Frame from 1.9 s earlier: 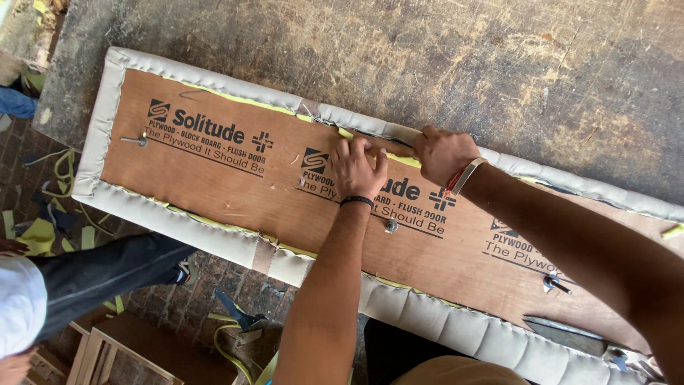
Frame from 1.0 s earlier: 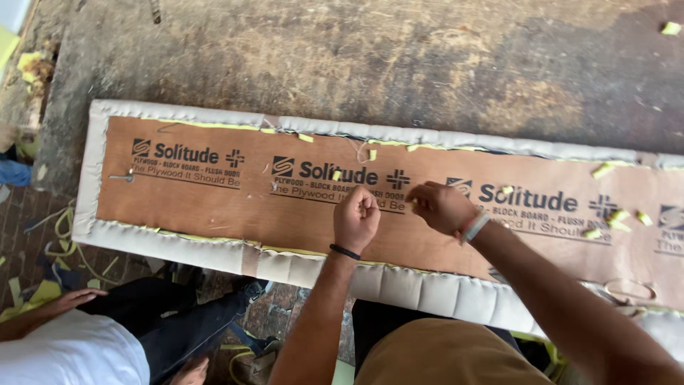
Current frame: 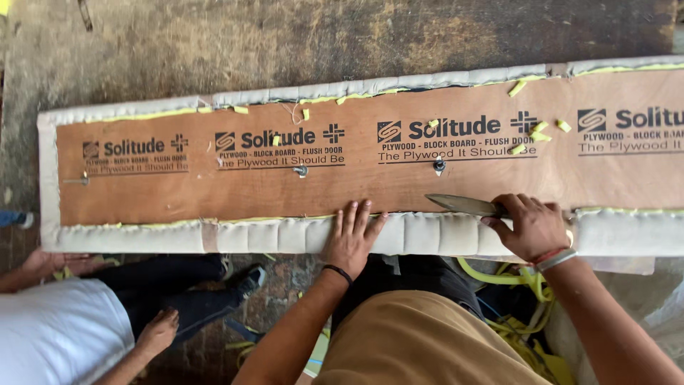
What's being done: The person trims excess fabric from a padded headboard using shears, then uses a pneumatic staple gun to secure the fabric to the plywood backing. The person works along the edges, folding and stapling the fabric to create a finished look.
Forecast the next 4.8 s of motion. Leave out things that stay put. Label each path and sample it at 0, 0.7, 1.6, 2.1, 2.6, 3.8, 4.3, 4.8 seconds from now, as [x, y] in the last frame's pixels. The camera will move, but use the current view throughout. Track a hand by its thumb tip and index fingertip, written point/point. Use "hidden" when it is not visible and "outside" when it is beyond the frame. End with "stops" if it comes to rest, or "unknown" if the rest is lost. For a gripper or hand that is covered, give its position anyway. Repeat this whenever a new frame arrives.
cream padded headboard with plywood backing: [379, 166] [369, 145] outside outside stops
large brass-handled shears: [497, 211] [543, 305] outside outside stops
left hand: [368, 237]/[385, 210] [350, 221]/[380, 169] [374, 6]/outside [367, 141]/[366, 116] [389, 152]/[393, 133] [389, 150]/[394, 129] [392, 145]/[395, 124] [392, 144]/[394, 127]
right hand: [483, 221]/[497, 205] [499, 234]/[495, 234] outside outside outside outside outside outside

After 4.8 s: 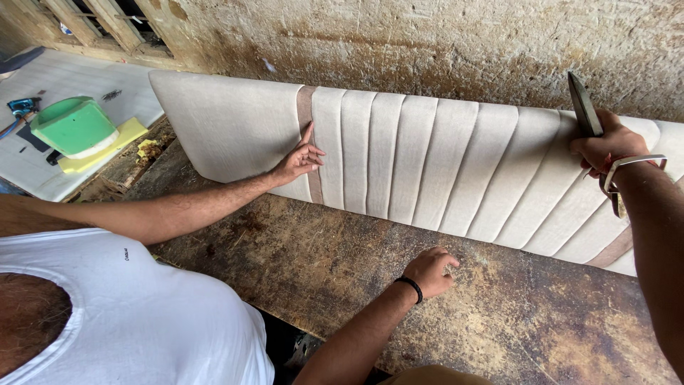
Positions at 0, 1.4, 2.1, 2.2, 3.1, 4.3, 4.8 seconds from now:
cream padded headboard with plywood backing: [451, 169] [467, 174] [460, 168] [460, 167] [461, 173] [439, 170] [438, 170]
large brass-handled shears: [595, 134] [580, 143] [563, 287] [565, 280] [542, 156] [547, 136] [544, 136]
left hand: [451, 281]/[455, 267] [518, 138]/[508, 104] [499, 152]/[487, 99] [496, 153]/[486, 100] [516, 160]/[505, 105] [521, 158]/[515, 111] [493, 166]/[507, 108]
right hand: [574, 150]/[592, 115] [565, 154]/[592, 115] [543, 279]/[595, 272] [546, 272]/[595, 266] [518, 156]/[563, 114] [522, 141]/[540, 121] [518, 140]/[539, 119]

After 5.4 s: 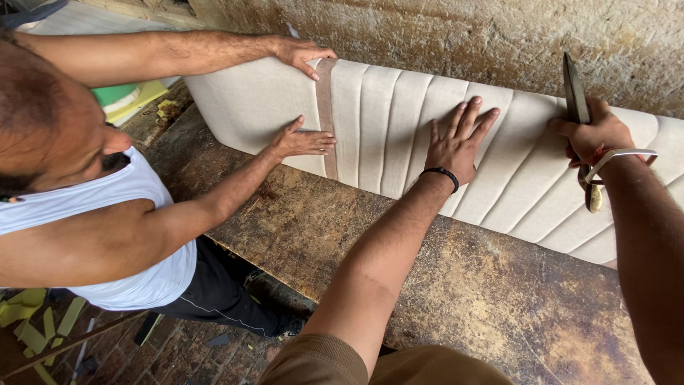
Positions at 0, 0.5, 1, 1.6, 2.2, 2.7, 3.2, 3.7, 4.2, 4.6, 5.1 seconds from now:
cream padded headboard with plywood backing: [462, 153] [462, 150] [461, 148] [460, 150] [460, 147] [458, 149] [459, 147] [458, 149] [458, 147] [454, 146] [487, 154]
large brass-handled shears: [580, 123] [581, 116] [581, 113] [579, 112] [582, 115] [581, 119] [580, 117] [581, 120] [579, 117] [576, 117] [568, 114]
left hand: [461, 157]/[495, 110] [444, 192]/[442, 146] [455, 187]/[441, 149] [458, 148]/[461, 117] [488, 136]/[488, 75] [489, 140]/[490, 75] [490, 139]/[489, 74] [489, 140]/[489, 75] [490, 138]/[489, 73] [487, 136]/[488, 75] [481, 137]/[482, 75]

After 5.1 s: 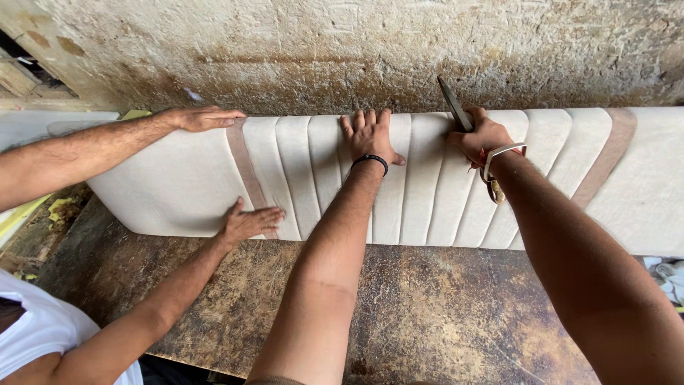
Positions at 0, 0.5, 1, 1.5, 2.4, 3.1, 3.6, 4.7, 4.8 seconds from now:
cream padded headboard with plywood backing: [411, 180] [409, 183] [407, 186] [417, 183] [418, 178] [431, 176] [444, 175] [418, 176] [418, 177]
large brass-handled shears: [467, 130] [459, 135] [562, 130] [591, 153] [560, 254] outside outside outside outside
left hand: [402, 165]/[385, 109] [398, 170]/[380, 114] [391, 174]/[372, 117] [552, 147]/[508, 124] [552, 144]/[513, 115] [518, 108]/[499, 112] [559, 259]/[544, 209] [584, 238]/[583, 217] [587, 245]/[586, 225]
right hand: [450, 138]/[468, 113] [445, 143]/[461, 116] [550, 131]/[549, 123] [575, 148]/[565, 133] [542, 256]/[535, 252] outside outside [674, 106]/[678, 107] [671, 106]/[675, 107]

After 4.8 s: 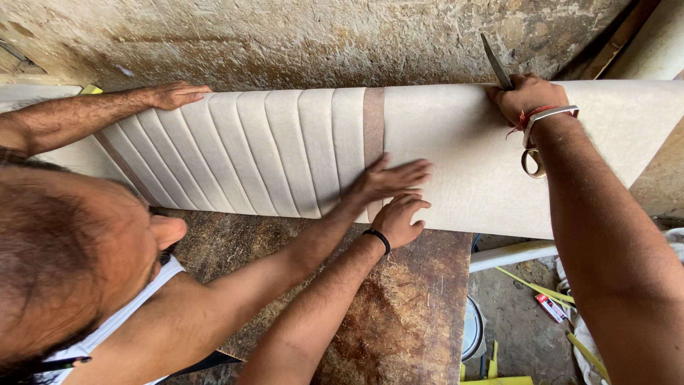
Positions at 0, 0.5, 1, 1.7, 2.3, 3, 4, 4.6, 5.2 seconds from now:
cream padded headboard with plywood backing: [251, 153] [256, 153] [254, 151] [252, 154] [243, 160] [235, 171] [248, 171] [250, 166] [245, 172]
large brass-handled shears: [511, 93] [513, 99] [512, 101] [514, 108] [521, 117] [537, 140] [410, 168] [420, 157] [366, 168]
left hand: [423, 224]/[428, 206] [401, 130]/[391, 91] [373, 82]/[360, 92] [378, 93]/[361, 91] [383, 112]/[360, 94] [371, 174]/[362, 118] [320, 172]/[313, 123] [320, 168]/[308, 117] [303, 164]/[311, 120]
right hand: [488, 88]/[509, 88] [490, 99]/[507, 94] [491, 101]/[506, 95] [496, 104]/[514, 89] [498, 113]/[519, 96] [510, 139]/[521, 135] [404, 164]/[425, 125] [414, 157]/[430, 120] [365, 166]/[375, 131]

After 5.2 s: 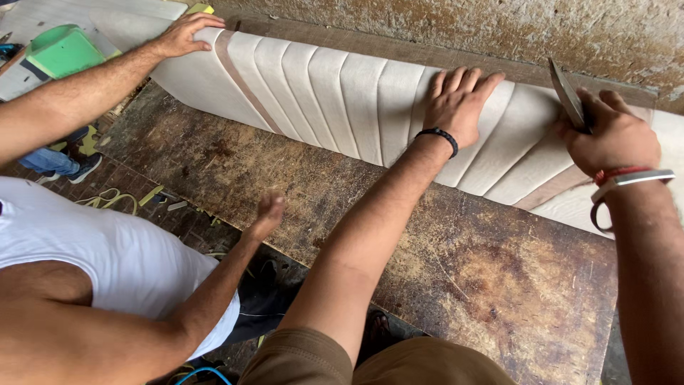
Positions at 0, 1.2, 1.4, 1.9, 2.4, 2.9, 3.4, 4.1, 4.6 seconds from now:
cream padded headboard with plywood backing: [390, 115] [370, 213] [367, 224] [365, 214] stops
large brass-handled shears: [582, 128] [457, 290] [438, 288] [368, 248] [365, 235] stops
left hand: [465, 116]/[502, 67] [363, 276]/[380, 259] [364, 292]/[377, 276] [338, 257]/[339, 255] [337, 178]/[331, 167] [336, 165]/[333, 163] stops
right hand: [558, 128]/[581, 91] [446, 289]/[456, 273] [426, 290]/[433, 275] [366, 260]/[370, 238] [363, 248]/[369, 230] [350, 173]/[354, 169] [359, 167]/[365, 169] [356, 166]/[359, 172] [356, 182]/[357, 175]

